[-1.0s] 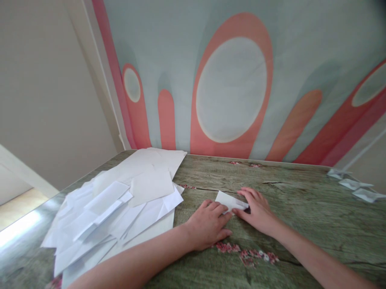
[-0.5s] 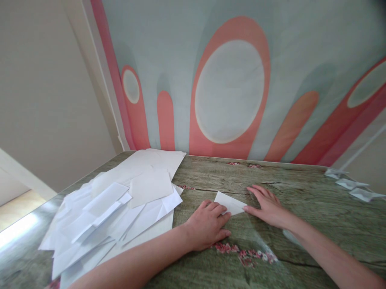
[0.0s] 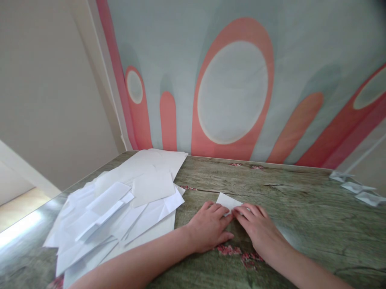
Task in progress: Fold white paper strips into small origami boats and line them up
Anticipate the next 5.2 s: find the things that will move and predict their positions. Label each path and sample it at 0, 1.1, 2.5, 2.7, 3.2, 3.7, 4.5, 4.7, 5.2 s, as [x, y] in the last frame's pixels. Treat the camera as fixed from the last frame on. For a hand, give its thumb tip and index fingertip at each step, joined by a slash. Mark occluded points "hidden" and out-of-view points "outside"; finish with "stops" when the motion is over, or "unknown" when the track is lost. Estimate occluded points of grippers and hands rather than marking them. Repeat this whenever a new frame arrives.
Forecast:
small folded white paper: [229, 203] [229, 203] [228, 211] stops
left hand: [235, 239]/[235, 216] [235, 238]/[235, 216] [221, 224]/[224, 220] [223, 230]/[224, 229] unknown
right hand: [244, 219]/[233, 214] [241, 221]/[233, 215] [249, 223]/[233, 219] [247, 222]/[233, 222] [239, 223]/[233, 223] [240, 219]/[233, 220] [238, 220]/[232, 220] [240, 219]/[233, 221] [249, 226]/[231, 214]

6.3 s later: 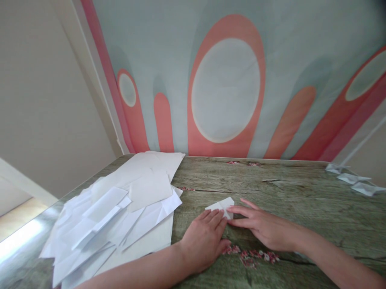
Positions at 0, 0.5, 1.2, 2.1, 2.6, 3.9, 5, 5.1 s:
left hand: [232, 246]/[229, 221] [235, 248]/[229, 220] [235, 248]/[229, 220] [231, 243]/[230, 220] [230, 240]/[230, 218] [223, 236]/[223, 217] [227, 237]/[222, 215] [227, 236]/[222, 215]
right hand: [253, 226]/[227, 223] [254, 227]/[226, 222] [259, 231]/[227, 224] [257, 231]/[231, 230] [257, 230]/[228, 228] [256, 229]/[226, 227] [249, 236]/[227, 224] [245, 234]/[226, 223]

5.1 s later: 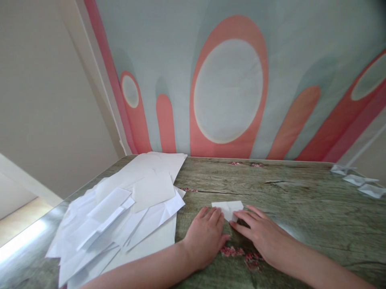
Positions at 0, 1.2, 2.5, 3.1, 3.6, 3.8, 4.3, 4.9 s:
small folded white paper: [228, 210] [232, 214] [232, 217] stops
left hand: [231, 238]/[226, 217] [229, 227]/[225, 222] [226, 218]/[222, 207] [226, 217]/[222, 207] [225, 217]/[221, 207] [225, 218]/[221, 207] [225, 218]/[224, 208] [226, 218]/[230, 211]
right hand: [250, 237]/[230, 225] [239, 215]/[238, 206] [239, 217]/[240, 210] [239, 217]/[240, 210] [239, 218]/[238, 210] [238, 218]/[239, 211] [238, 218]/[238, 210] [237, 219]/[236, 214]

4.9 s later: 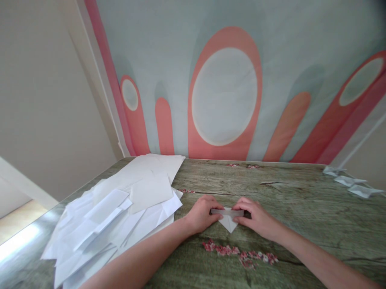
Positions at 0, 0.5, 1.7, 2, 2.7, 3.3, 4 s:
left hand: [222, 218]/[226, 212] [222, 217]/[228, 215] [228, 226]/[226, 218] [228, 228]/[226, 218] [229, 230]/[227, 217] [231, 241]/[224, 214] [222, 235]/[210, 215]
right hand: [233, 219]/[232, 215] [235, 219]/[230, 216] [238, 220]/[232, 220] [245, 219]/[239, 218] [236, 222]/[231, 218] [238, 224]/[229, 216] [244, 220]/[235, 214]

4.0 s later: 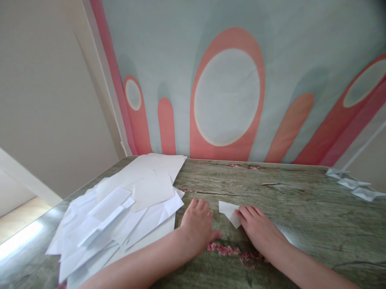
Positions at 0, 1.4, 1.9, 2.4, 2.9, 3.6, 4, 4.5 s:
small folded white paper: [230, 213] [231, 222] [231, 224] [232, 218] [229, 208] [228, 214] stops
left hand: [223, 235]/[211, 215] [225, 226]/[221, 208] [225, 229]/[218, 213] [225, 221]/[223, 211] [222, 209]/[223, 209] [227, 229]/[225, 222] [226, 219]/[223, 221] [224, 216]/[223, 215]
right hand: [245, 221]/[236, 215] [237, 223]/[232, 209] [237, 225]/[232, 210] [237, 224]/[232, 206] [242, 212]/[239, 212] [238, 221]/[234, 222] [237, 219]/[237, 223] [236, 214]/[237, 219]

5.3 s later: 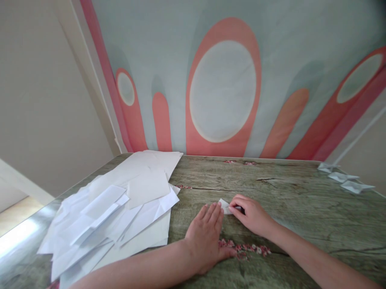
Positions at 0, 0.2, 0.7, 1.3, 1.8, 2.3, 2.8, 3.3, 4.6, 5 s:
right hand: [231, 207]/[232, 212] [232, 207]/[232, 211] [231, 207]/[232, 212] [233, 208]/[230, 207] [232, 218]/[228, 218] [233, 216]/[230, 219] [246, 215]/[244, 220] [247, 210]/[237, 210] [239, 221]/[229, 215] [240, 222]/[229, 215]

